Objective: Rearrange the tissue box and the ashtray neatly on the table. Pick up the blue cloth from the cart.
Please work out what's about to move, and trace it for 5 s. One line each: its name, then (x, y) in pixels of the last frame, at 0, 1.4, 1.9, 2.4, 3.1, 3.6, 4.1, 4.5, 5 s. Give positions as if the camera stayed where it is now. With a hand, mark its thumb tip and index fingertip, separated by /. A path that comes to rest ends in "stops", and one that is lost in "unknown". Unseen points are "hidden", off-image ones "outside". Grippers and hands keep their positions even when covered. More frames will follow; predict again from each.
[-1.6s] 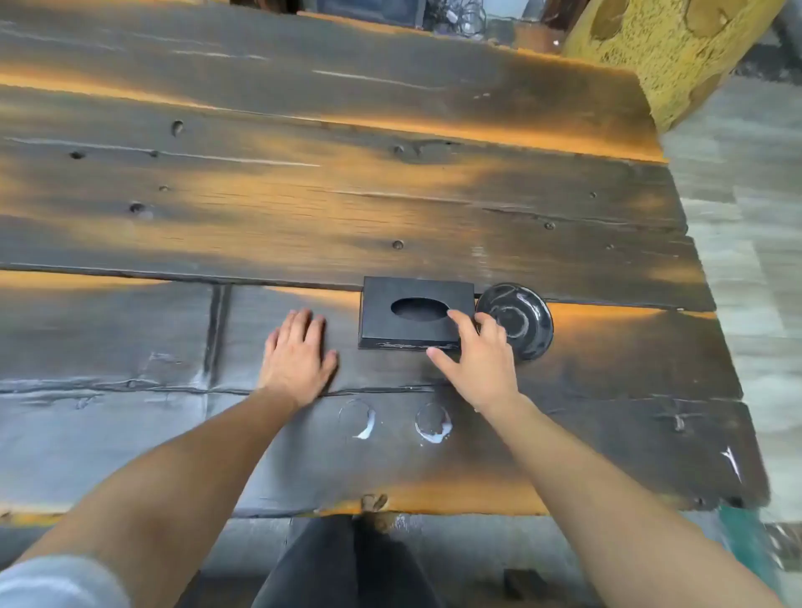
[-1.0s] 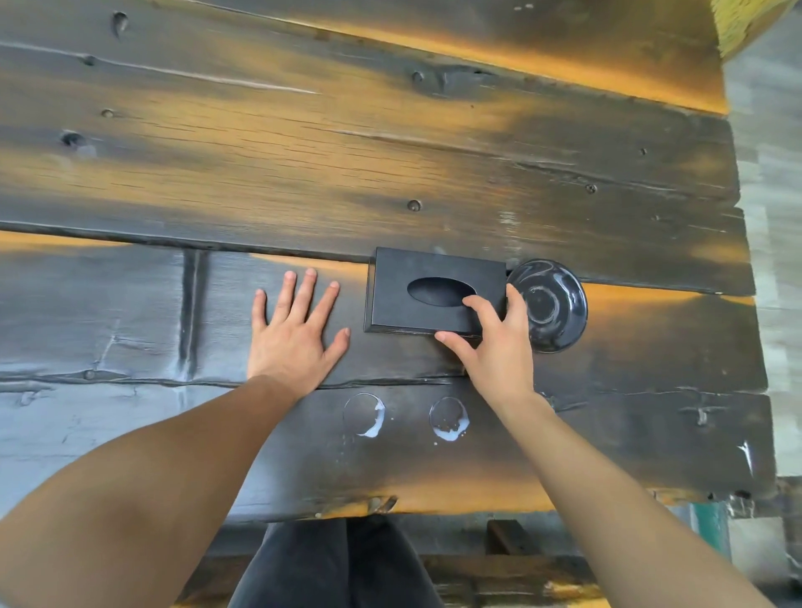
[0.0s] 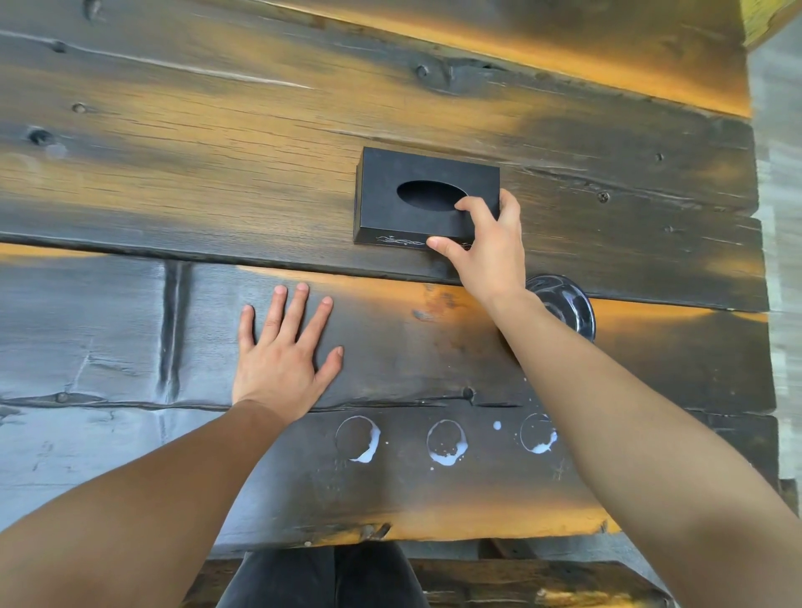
round black ashtray: (563, 306) (546, 320) (546, 262) (539, 227) stops
left hand: (337, 347)/(321, 298) (336, 348)/(321, 300) (336, 348)/(321, 301) (335, 347)/(320, 300) (333, 346)/(320, 300) (334, 349)/(324, 303) (413, 423)/(409, 404) (560, 603)/(550, 598) (605, 564)/(579, 544)
right hand: (433, 237)/(458, 206) (565, 371)/(558, 367) (561, 313)/(558, 305) (556, 277)/(557, 270) (560, 368)/(558, 366) (527, 566)/(529, 557) outside outside outside

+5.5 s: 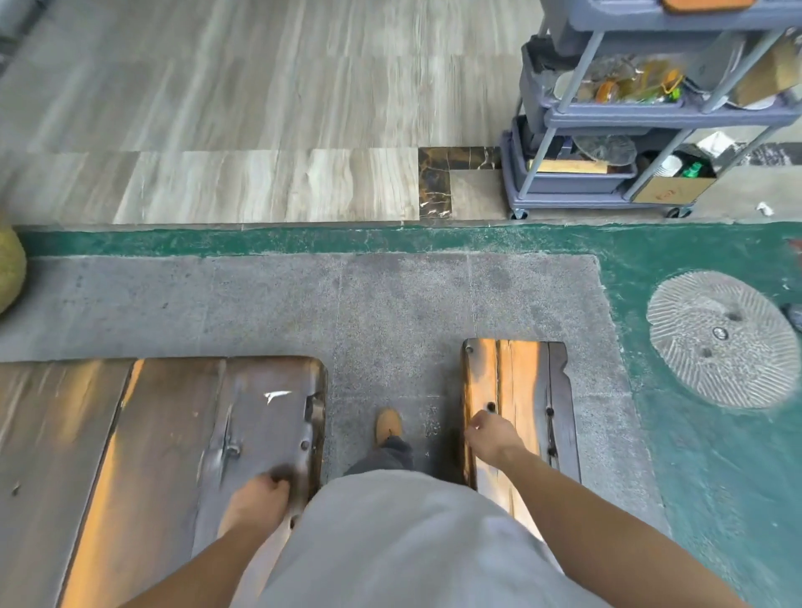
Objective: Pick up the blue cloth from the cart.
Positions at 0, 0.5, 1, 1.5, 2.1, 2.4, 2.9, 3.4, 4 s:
left hand: (277, 488)/(277, 496) (374, 312)/(367, 323) (431, 197)/(427, 202) (447, 126)/(441, 127) (617, 3)/(609, 17) outside/(629, 1) (638, 5)/(625, 3) (638, 7)/outside (592, 62)/(566, 81)
right hand: (471, 427)/(472, 426) (510, 343)/(511, 350) (548, 247)/(547, 257) (568, 126)/(567, 134) outside outside outside outside outside

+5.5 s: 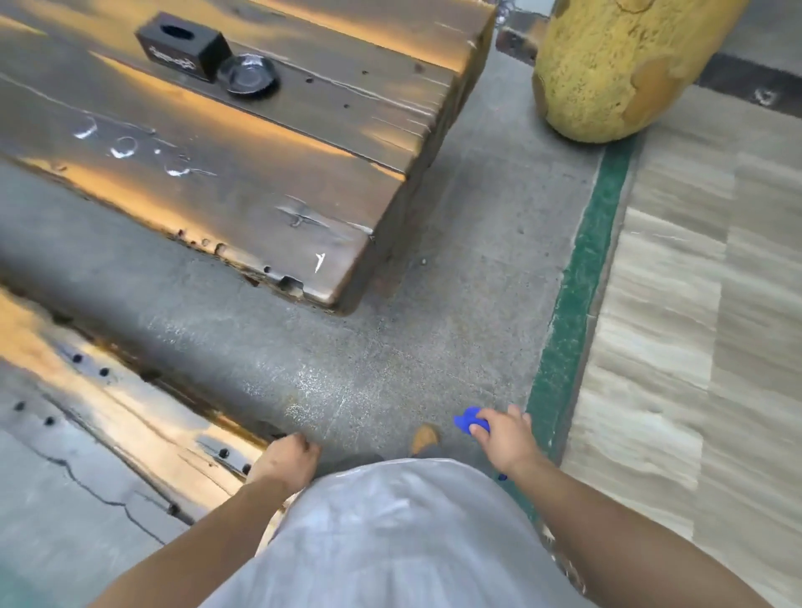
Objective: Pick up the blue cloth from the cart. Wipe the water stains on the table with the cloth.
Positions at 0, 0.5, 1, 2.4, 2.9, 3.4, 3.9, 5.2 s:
bright blue cloth: (474, 422) (302, 333) (214, 272) (80, 105) (78, 101) (88, 108) (79, 144) (121, 106)
left hand: (311, 442)/(304, 458) (206, 471)/(207, 492) (125, 388)/(128, 404) outside (39, 114)/(51, 103) (45, 122)/(50, 103) (45, 121)/(48, 101) (83, 127)/(93, 112)
right hand: (475, 425)/(476, 421) (304, 338)/(308, 336) (216, 276)/(222, 274) (80, 110)/(89, 116) (70, 108)/(85, 109) (68, 116)/(81, 103) (57, 150)/(67, 133) (103, 117)/(115, 107)

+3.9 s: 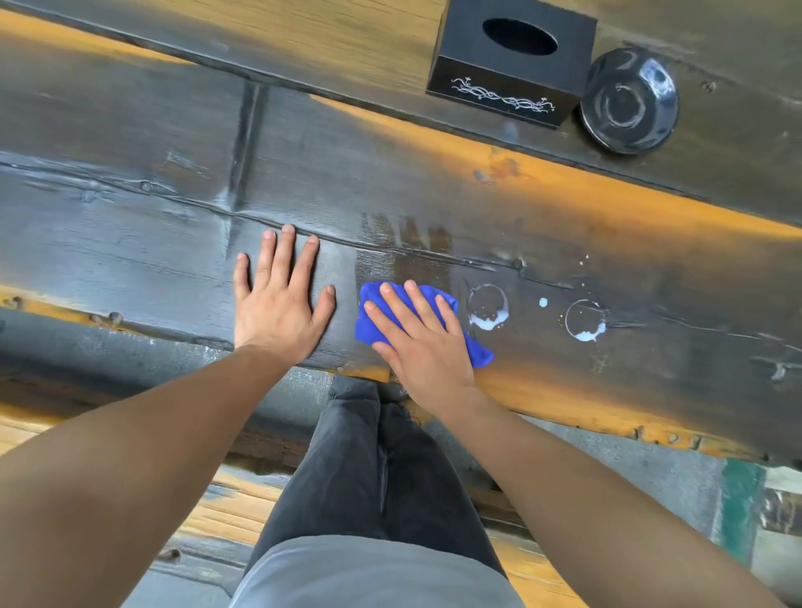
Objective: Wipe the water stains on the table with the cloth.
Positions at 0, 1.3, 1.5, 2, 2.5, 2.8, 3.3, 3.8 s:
bright blue cloth: (412, 318) (479, 236) (487, 261) (506, 329) (530, 377) (584, 319) (598, 216) (604, 284)
left hand: (326, 286)/(304, 237) (403, 284)/(391, 241) (405, 284)/(392, 242) (404, 284)/(392, 241) (408, 285)/(398, 240) (479, 291)/(472, 247) stops
right hand: (382, 340)/(377, 301) (442, 262)/(434, 228) (448, 288)/(438, 254) (465, 354)/(453, 320) (495, 388)/(480, 365) (560, 335)/(550, 310) (553, 226)/(542, 201) (552, 301)/(546, 268)

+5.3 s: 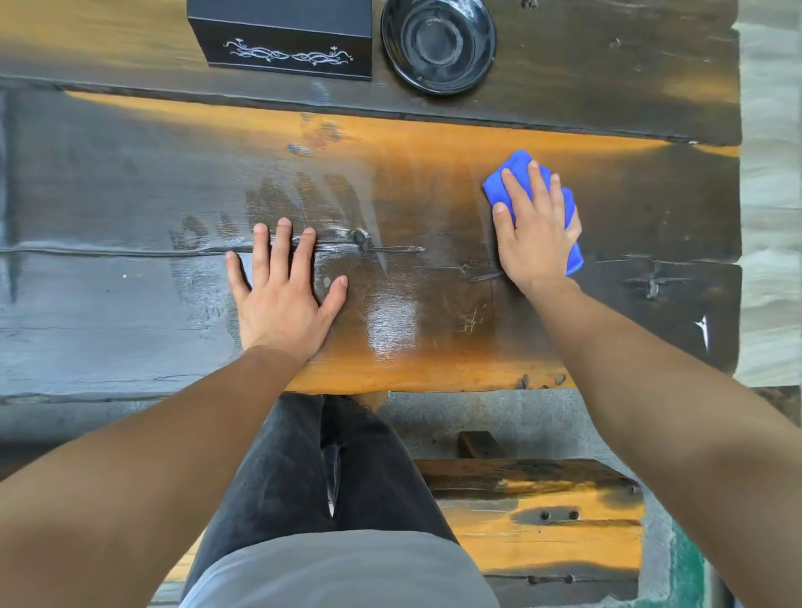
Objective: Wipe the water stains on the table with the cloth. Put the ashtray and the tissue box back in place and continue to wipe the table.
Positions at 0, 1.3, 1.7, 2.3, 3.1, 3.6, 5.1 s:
black tissue box: (283, 25) (283, 25) (283, 25) (283, 25) (283, 25) (283, 25) (275, 128)
round black ashtray: (439, 40) (437, 34) (439, 36) (430, 137) (430, 163) stops
bright blue cloth: (531, 204) hidden hidden (523, 242) stops
left hand: (337, 274)/(303, 230) (240, 222)/(221, 175) (239, 224)/(222, 176) (237, 221)/(219, 175) (237, 219)/(218, 173) (187, 218)/(160, 170) (179, 227)/(145, 173)
right hand: (506, 206)/(509, 180) (456, 68)/(463, 97) (461, 99)/(476, 91) (466, 186)/(461, 183) (459, 201)/(467, 204) (345, 72)/(379, 25) (298, 171)/(304, 123)

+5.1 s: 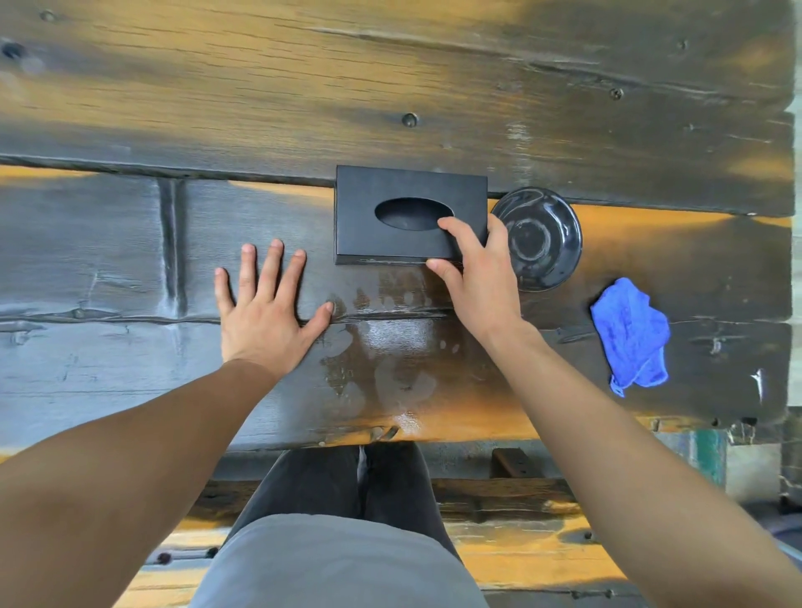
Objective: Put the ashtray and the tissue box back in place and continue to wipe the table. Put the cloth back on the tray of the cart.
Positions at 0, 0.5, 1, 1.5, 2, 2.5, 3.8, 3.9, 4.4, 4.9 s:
bright blue cloth: (630, 335) (630, 335) (630, 335) (649, 325) (659, 344) (701, 440) outside outside outside outside
left hand: (325, 301)/(294, 251) (325, 300)/(294, 251) (323, 299)/(294, 251) (477, 370)/(467, 330) (519, 389)/(507, 339) (576, 394)/(558, 367) outside outside outside outside
right hand: (436, 258)/(445, 219) (437, 253)/(448, 210) (476, 272)/(502, 230) (605, 335)/(621, 312) (611, 357)/(615, 335) (649, 440)/(643, 423) outside outside outside outside

